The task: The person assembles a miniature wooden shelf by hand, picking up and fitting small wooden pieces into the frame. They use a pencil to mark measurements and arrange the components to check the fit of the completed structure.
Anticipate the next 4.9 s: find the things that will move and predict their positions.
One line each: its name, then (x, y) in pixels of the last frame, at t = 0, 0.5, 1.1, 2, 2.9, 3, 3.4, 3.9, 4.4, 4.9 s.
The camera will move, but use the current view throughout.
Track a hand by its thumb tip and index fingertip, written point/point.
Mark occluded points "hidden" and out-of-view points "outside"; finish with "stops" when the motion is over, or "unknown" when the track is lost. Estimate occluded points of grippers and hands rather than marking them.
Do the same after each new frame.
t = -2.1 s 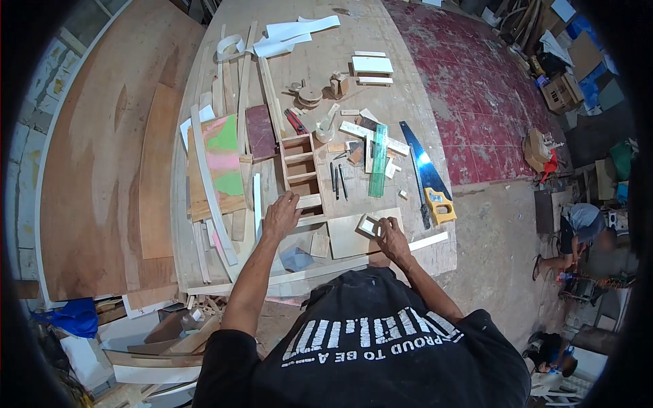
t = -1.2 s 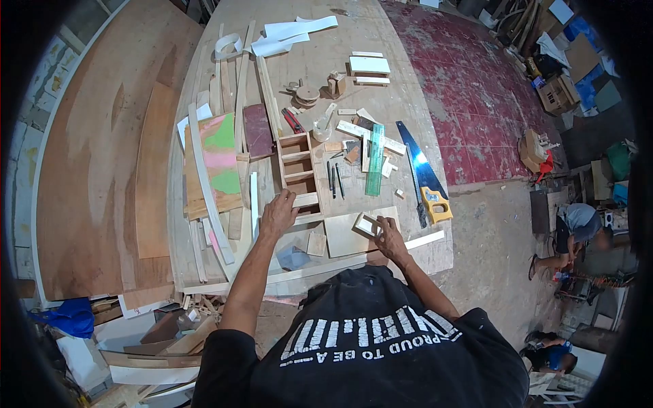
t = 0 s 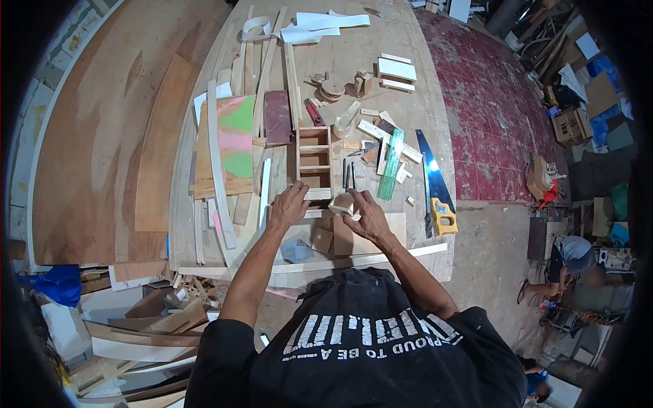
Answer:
small wooden drawer: (343, 205) (324, 202) (324, 206) (361, 232) stops
small brown sandpaper piece: (369, 156) (369, 156) (369, 156) (369, 156) (371, 156) (372, 160) (377, 178) (382, 200) (381, 206) (382, 206)
left hand: (307, 202)/(305, 189) (306, 202)/(306, 189) (302, 203)/(307, 189) (309, 202)/(309, 188) (311, 202)/(310, 187) (311, 202)/(308, 186) (309, 203)/(305, 188) (273, 238)/(271, 240) (281, 262)/(280, 264) (278, 339)/(277, 341)
right hand: (344, 217)/(351, 194) (334, 208)/(336, 198) (338, 213)/(340, 207) (401, 196)/(404, 190) (382, 163)/(381, 149) (376, 163)/(373, 148) (375, 166)/(374, 158) (384, 197)/(386, 202) (388, 205)/(390, 196) (364, 161)/(362, 152)

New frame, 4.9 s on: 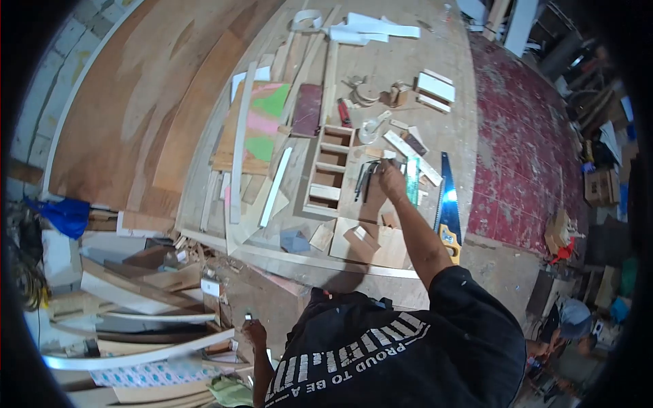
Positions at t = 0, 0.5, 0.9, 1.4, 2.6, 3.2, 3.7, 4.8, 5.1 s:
miniature wooden shelf frame: (331, 169) (331, 169) (331, 169) (331, 169) (313, 163) (323, 177) (317, 173) (315, 169) (311, 168)
small wooden drawer: (362, 240) (362, 240) (362, 240) (362, 240) (362, 240) (362, 240) (362, 235) (345, 217) (346, 213)
left hand: (255, 320)/(254, 322) (278, 342)/(277, 347) (296, 210)/(292, 207) (319, 190)/(312, 185) (314, 200)/(300, 184) (315, 198)/(303, 177) (313, 197)/(305, 179) (329, 211)/(317, 200) (330, 211)/(315, 191)
right hand: (382, 171)/(381, 162) (377, 178)/(379, 170) (357, 208)/(361, 201) (342, 197)/(349, 189) (335, 197)/(339, 181) (342, 192)/(338, 183) (363, 244)/(367, 235) (356, 227)/(351, 218) (351, 224)/(353, 209)

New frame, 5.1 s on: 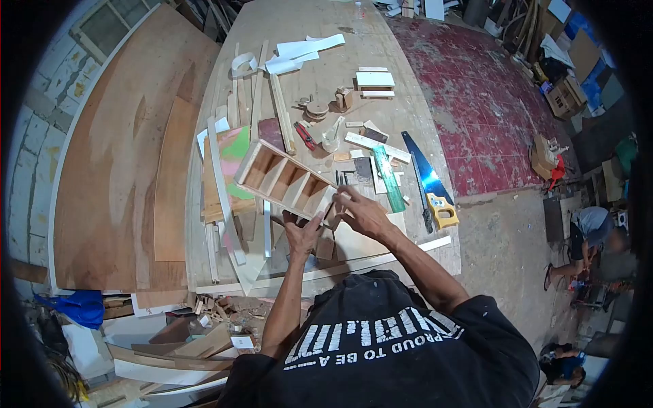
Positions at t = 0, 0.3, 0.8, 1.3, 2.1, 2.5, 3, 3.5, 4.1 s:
miniature wooden shelf frame: (290, 186) (300, 180) (310, 177) (309, 178) (324, 180) (346, 173) (355, 177) (341, 182) (345, 182)
small wooden drawer: (335, 212) (340, 216) (340, 225) (337, 229) (343, 241) (356, 235) (368, 240) (357, 246) (358, 253)
small wooden drawer: (318, 203) (329, 205) (332, 212) (329, 213) (337, 224) (352, 218) (362, 221) (352, 227) (353, 234)
left hand: (320, 216)/(301, 205) (325, 217)/(308, 202) (330, 222)/(309, 198) (324, 222)/(306, 195) (328, 240)/(312, 209) (343, 239)/(330, 205) (355, 246)/(335, 206) (343, 263)/(323, 211) (337, 259)/(322, 210)
right hand: (341, 218)/(338, 204) (345, 210)/(347, 189) (346, 208)/(346, 196) (353, 212)/(345, 201) (361, 236)/(356, 207) (371, 226)/(371, 204) (379, 227)/(377, 208) (384, 224)/(370, 204) (376, 221)/(369, 186)

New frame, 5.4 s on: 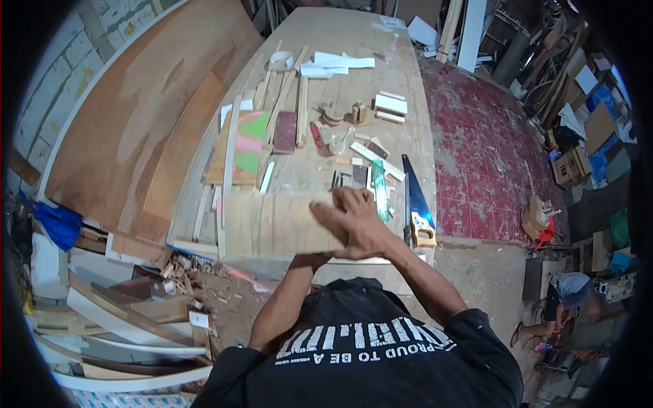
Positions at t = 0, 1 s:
miniature wooden shelf frame: (291, 221) (404, 182)
left hand: (318, 213)/(335, 203) (302, 207)/(326, 204)
right hand: (334, 256)/(318, 205) (422, 221)/(397, 196)

